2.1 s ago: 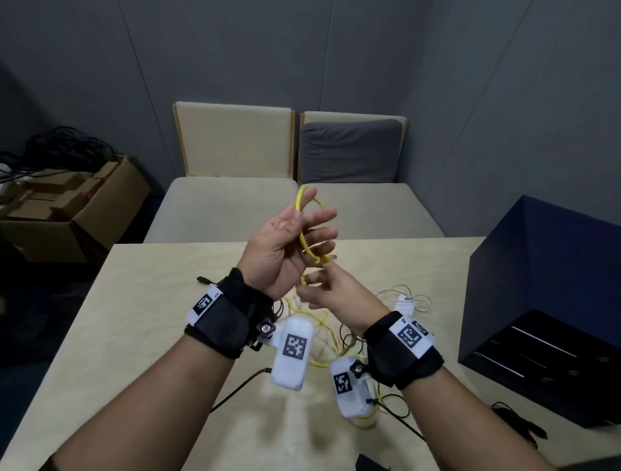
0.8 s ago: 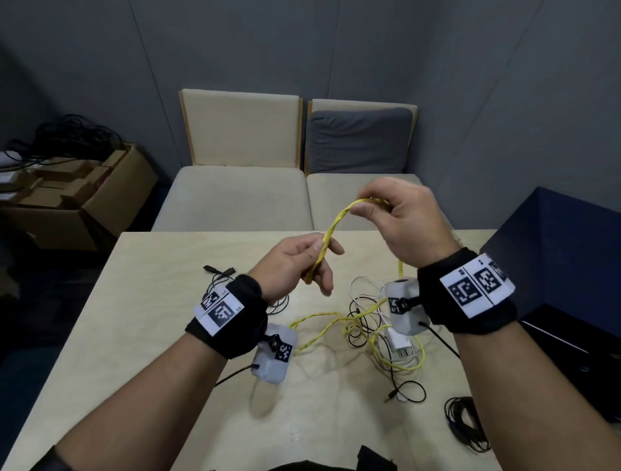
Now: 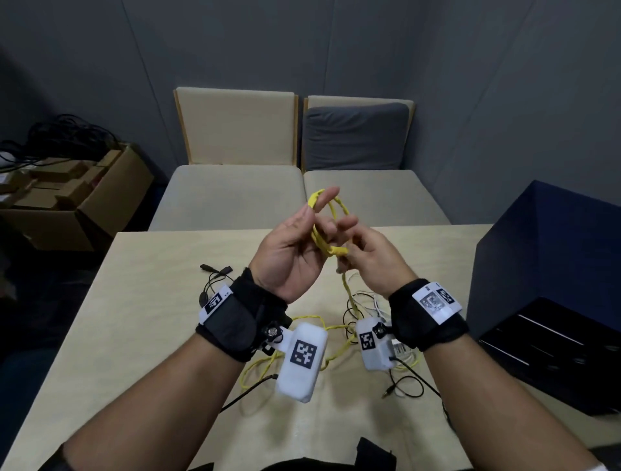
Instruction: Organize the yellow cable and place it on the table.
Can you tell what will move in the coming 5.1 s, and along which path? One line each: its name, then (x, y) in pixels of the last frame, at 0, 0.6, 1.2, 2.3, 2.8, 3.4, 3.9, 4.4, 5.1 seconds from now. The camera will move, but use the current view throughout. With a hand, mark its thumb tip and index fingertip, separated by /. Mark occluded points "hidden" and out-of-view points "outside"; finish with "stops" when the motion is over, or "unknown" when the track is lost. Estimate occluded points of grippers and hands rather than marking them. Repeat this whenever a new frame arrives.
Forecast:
yellow cable: (328, 250) (292, 247) (325, 249) (314, 226) (285, 232) (308, 257) (310, 238) (309, 251) (310, 234)
left hand: (314, 208)/(336, 194) (258, 182)/(237, 157) (310, 228)/(325, 229) (259, 191)/(279, 214) (255, 192)/(267, 177) (303, 238)/(311, 244) (276, 210)/(288, 230) (223, 194)/(237, 195) (246, 198)/(259, 206)
right hand: (336, 239)/(335, 244) (331, 282)/(332, 279) (341, 208)/(345, 209) (333, 244)/(340, 257) (311, 280)/(321, 287) (330, 246)/(328, 244) (334, 244)/(341, 248) (329, 263)/(315, 289) (333, 252)/(341, 248)

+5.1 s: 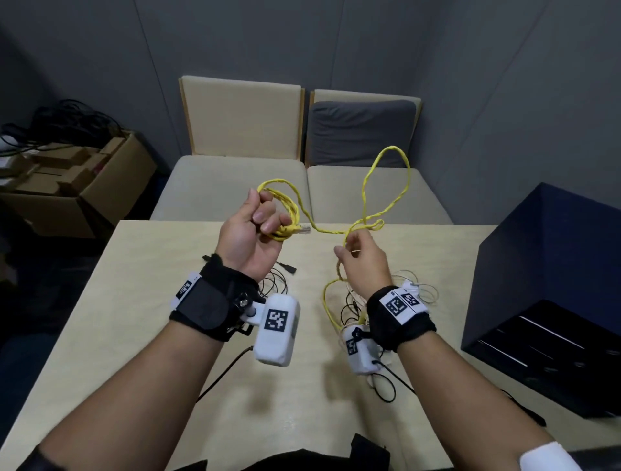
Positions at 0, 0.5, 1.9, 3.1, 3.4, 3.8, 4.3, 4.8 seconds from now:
yellow cable: (315, 228) (304, 209) (301, 226) (288, 247) (312, 241) (324, 244) (324, 237) (315, 230)
left hand: (253, 190)/(266, 197) (313, 213)/(308, 231) (288, 197)/(294, 218) (286, 225)/(284, 199) (307, 221)/(331, 253) (304, 225)/(310, 246) (301, 218)/(312, 229) (327, 240)/(334, 239)
right hand: (337, 247)/(345, 243) (319, 229)/(315, 234) (328, 229)/(338, 200) (326, 255)/(313, 249) (323, 237)/(336, 238) (360, 231)/(349, 230) (342, 217)/(332, 238) (359, 210)/(355, 214)

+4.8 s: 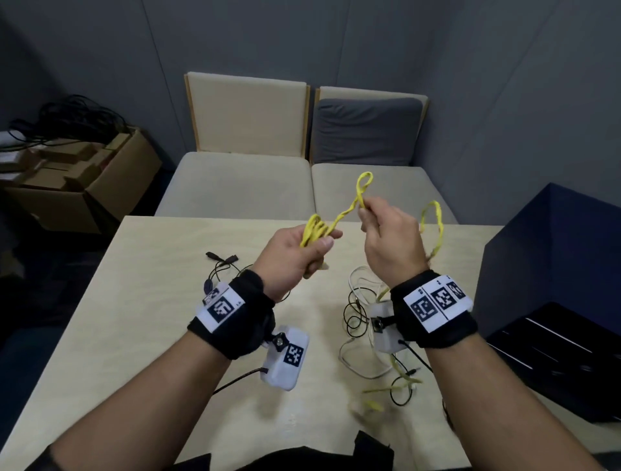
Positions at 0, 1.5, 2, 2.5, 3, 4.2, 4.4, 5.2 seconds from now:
yellow cable: (320, 228) (309, 222) (289, 219) (293, 207) (310, 218) (318, 207) (319, 204) (306, 218)
left hand: (332, 238)/(339, 237) (286, 200)/(296, 205) (269, 188)/(287, 188) (311, 207)/(315, 203) (336, 255)/(312, 234) (294, 199)/(281, 227) (310, 203)/(311, 240) (316, 200)/(321, 175)
right hand: (365, 209)/(360, 213) (322, 280)/(313, 288) (338, 281)/(322, 283) (311, 296)/(313, 287) (352, 280)/(351, 271) (389, 214)/(362, 221) (396, 199)/(401, 188) (337, 262)/(333, 253)

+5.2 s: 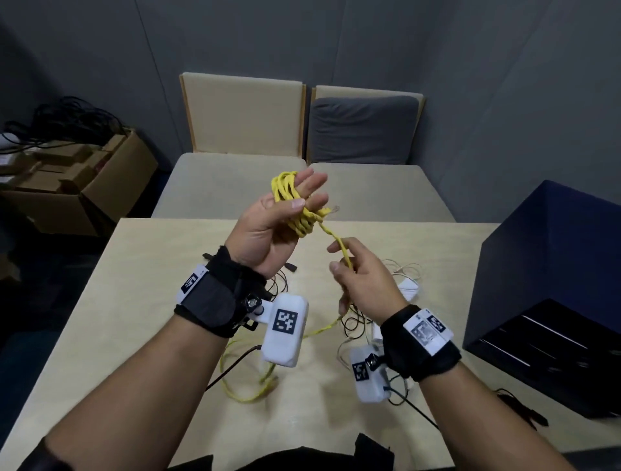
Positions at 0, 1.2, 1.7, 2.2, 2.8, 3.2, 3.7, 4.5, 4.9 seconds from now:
yellow cable: (301, 218) (304, 229) (316, 230) (277, 209) (250, 197) (287, 233) (297, 253) (283, 228) (272, 214)
left hand: (310, 200)/(315, 176) (318, 231)/(307, 259) (317, 221)/(332, 235) (266, 191)/(279, 183) (275, 220)/(268, 193) (320, 248)/(292, 255) (293, 222)/(290, 255) (271, 201)/(279, 231) (247, 184)/(272, 197)
right hand: (333, 262)/(329, 253) (332, 233)/(336, 236) (361, 199)/(358, 225) (314, 277)/(314, 280) (329, 271)/(323, 275) (338, 241)/(333, 239) (313, 292)/(311, 273) (301, 305)/(305, 297) (310, 291)/(307, 275)

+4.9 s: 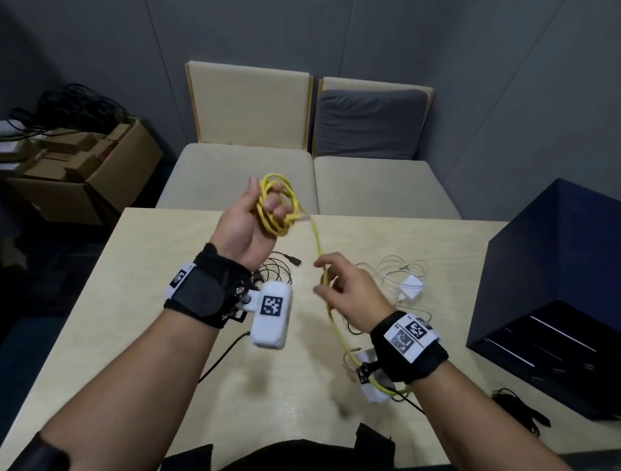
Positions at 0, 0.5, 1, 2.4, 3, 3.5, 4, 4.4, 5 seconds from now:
yellow cable: (278, 207) (305, 232) (321, 246) (317, 250) (325, 246) (319, 247) (301, 244) (321, 242) (312, 235)
left hand: (254, 176)/(279, 190) (321, 247)/(312, 256) (336, 247)/(327, 270) (314, 224)/(309, 236) (319, 223)/(315, 241) (315, 224)/(310, 237) (297, 220)/(291, 241) (311, 218)/(310, 234) (297, 214)/(301, 231)
right hand: (316, 286)/(313, 269) (315, 274)/(321, 271) (334, 254)/(342, 261) (337, 248)/(337, 262) (349, 239)/(346, 240) (324, 249)/(325, 235) (329, 240)/(327, 237) (375, 242)/(370, 235) (340, 255)/(335, 255)

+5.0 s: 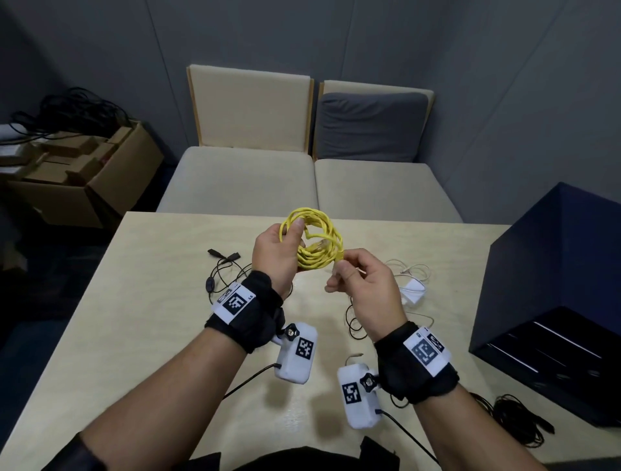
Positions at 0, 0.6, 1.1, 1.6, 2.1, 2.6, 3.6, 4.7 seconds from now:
yellow cable: (313, 241) (325, 252) (328, 247) (329, 245) (332, 248) (335, 246) (333, 241) (326, 243)
left hand: (299, 219)/(302, 236) (311, 227)/(310, 246) (315, 224)/(311, 240) (318, 222)/(314, 237) (321, 227)/(319, 237) (325, 223)/(319, 233) (320, 220)/(316, 227) (314, 221)/(310, 235)
right hand: (342, 261)/(337, 261) (354, 250)/(347, 251) (351, 258)/(361, 257) (356, 260)/(356, 254) (359, 261)/(367, 259) (361, 259)/(372, 250) (361, 259)/(366, 253) (342, 267)/(345, 267)

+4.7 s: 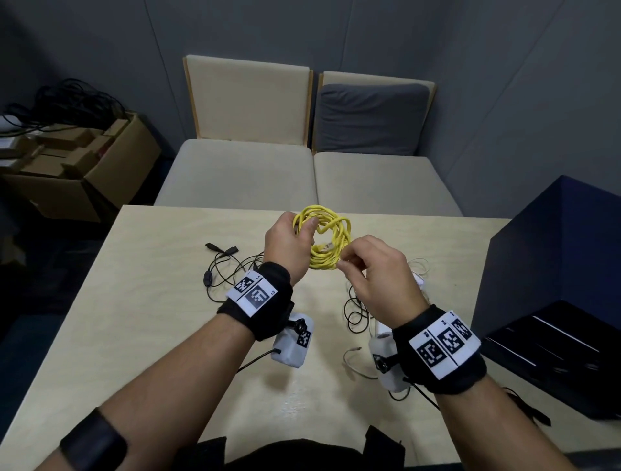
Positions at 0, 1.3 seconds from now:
yellow cable: (324, 237) (341, 274)
left hand: (312, 215)/(308, 228) (329, 262)/(335, 263)
right hand: (340, 261)/(344, 261) (361, 247)/(351, 260)

